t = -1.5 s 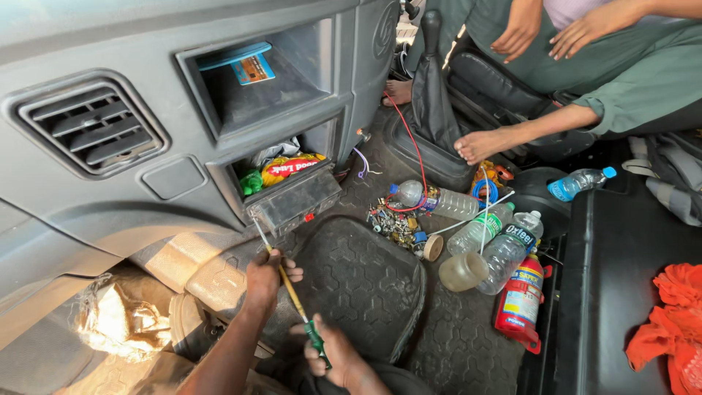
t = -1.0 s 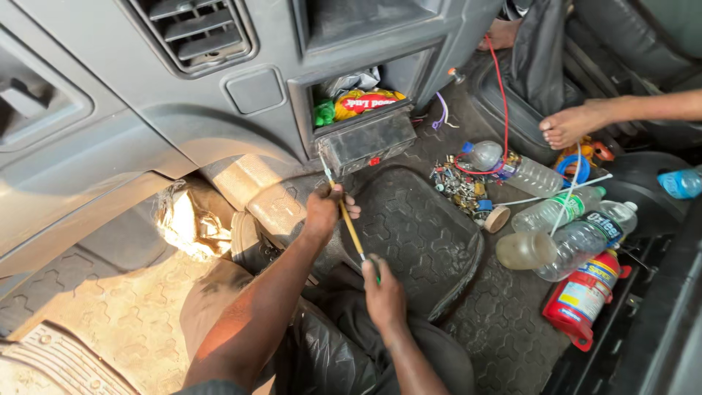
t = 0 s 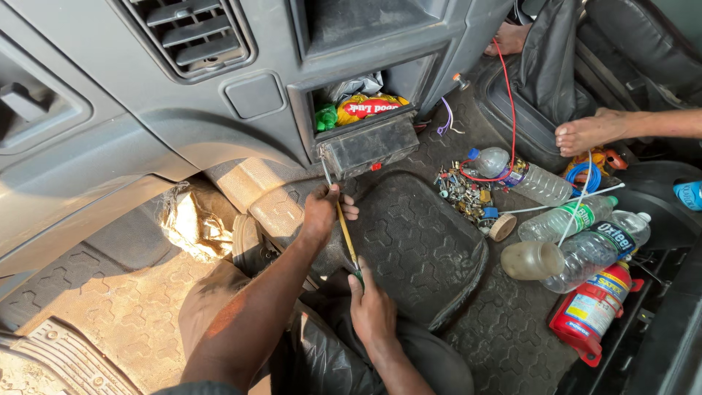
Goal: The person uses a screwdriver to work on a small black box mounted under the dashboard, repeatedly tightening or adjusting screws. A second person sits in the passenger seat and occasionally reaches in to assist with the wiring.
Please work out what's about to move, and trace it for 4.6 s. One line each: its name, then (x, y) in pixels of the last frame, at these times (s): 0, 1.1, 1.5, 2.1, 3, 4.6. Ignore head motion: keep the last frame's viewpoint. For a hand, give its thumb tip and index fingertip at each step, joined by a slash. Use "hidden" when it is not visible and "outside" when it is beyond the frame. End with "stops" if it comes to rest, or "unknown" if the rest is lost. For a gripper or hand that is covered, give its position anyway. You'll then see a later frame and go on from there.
long screwdriver with yellow shaft and green handle: (347, 235) (347, 235) (338, 232) hidden (324, 250) (344, 298)
left hand: (333, 184)/(343, 187) (331, 183)/(338, 187) (328, 181)/(326, 181) (357, 180)/(334, 147) (241, 227)/(241, 215) outside
right hand: (357, 274)/(354, 264) (369, 267)/(347, 262) (358, 261)/(357, 249) unknown

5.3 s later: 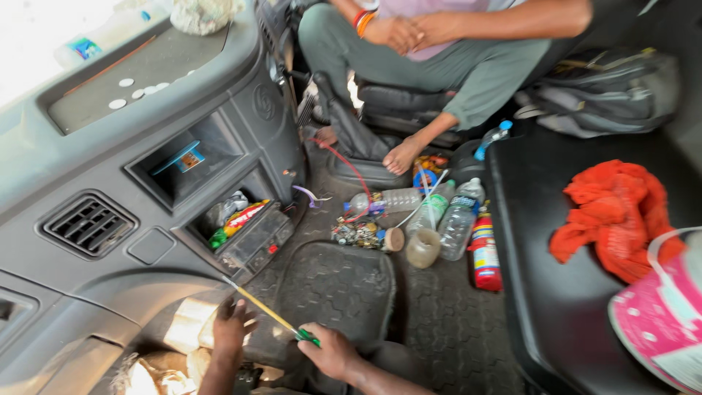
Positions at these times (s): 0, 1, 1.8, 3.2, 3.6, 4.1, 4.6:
long screwdriver with yellow shaft and green handle: (271, 313) (294, 315) (295, 332) (296, 325) (302, 313) (310, 313) (314, 312)
left hand: (243, 296)/(237, 290) (254, 276)/(248, 266) (249, 279)/(242, 270) (253, 269)/(251, 267) (256, 266)/(252, 257) (260, 267)/(257, 257) (263, 264)/(258, 256)
right hand: (302, 346)/(302, 334) (322, 353)/(321, 337) (317, 354)/(303, 354) (315, 346)/(308, 347) (320, 346)/(324, 324) (332, 328)/(330, 320) (343, 328)/(338, 328)

